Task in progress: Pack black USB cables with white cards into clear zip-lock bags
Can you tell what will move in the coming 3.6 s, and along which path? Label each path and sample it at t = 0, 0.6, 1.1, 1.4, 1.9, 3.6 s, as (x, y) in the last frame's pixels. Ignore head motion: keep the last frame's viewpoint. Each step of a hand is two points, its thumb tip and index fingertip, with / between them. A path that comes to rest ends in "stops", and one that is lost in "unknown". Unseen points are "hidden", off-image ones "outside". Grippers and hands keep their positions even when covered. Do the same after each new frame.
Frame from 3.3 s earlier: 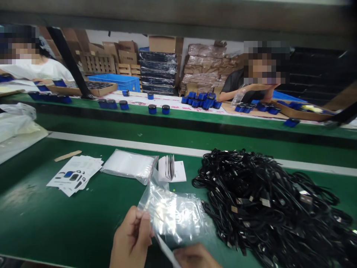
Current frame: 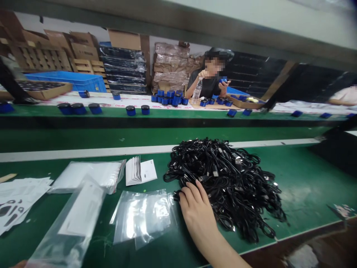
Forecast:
clear zip-lock bag: hidden (124, 214) (122, 215) (124, 215) (130, 213) (131, 232)
white printed card: hidden (118, 213) (117, 212) (118, 211) (125, 208) (123, 226)
coiled black USB cable: hidden (163, 218) (164, 221) (167, 224) (173, 244) hidden
right hand: (185, 199)/(178, 196) (166, 213)/(167, 207) (169, 214)/(168, 214) (172, 216)/(170, 216) (162, 225)/(171, 244) (156, 239)/(150, 249)

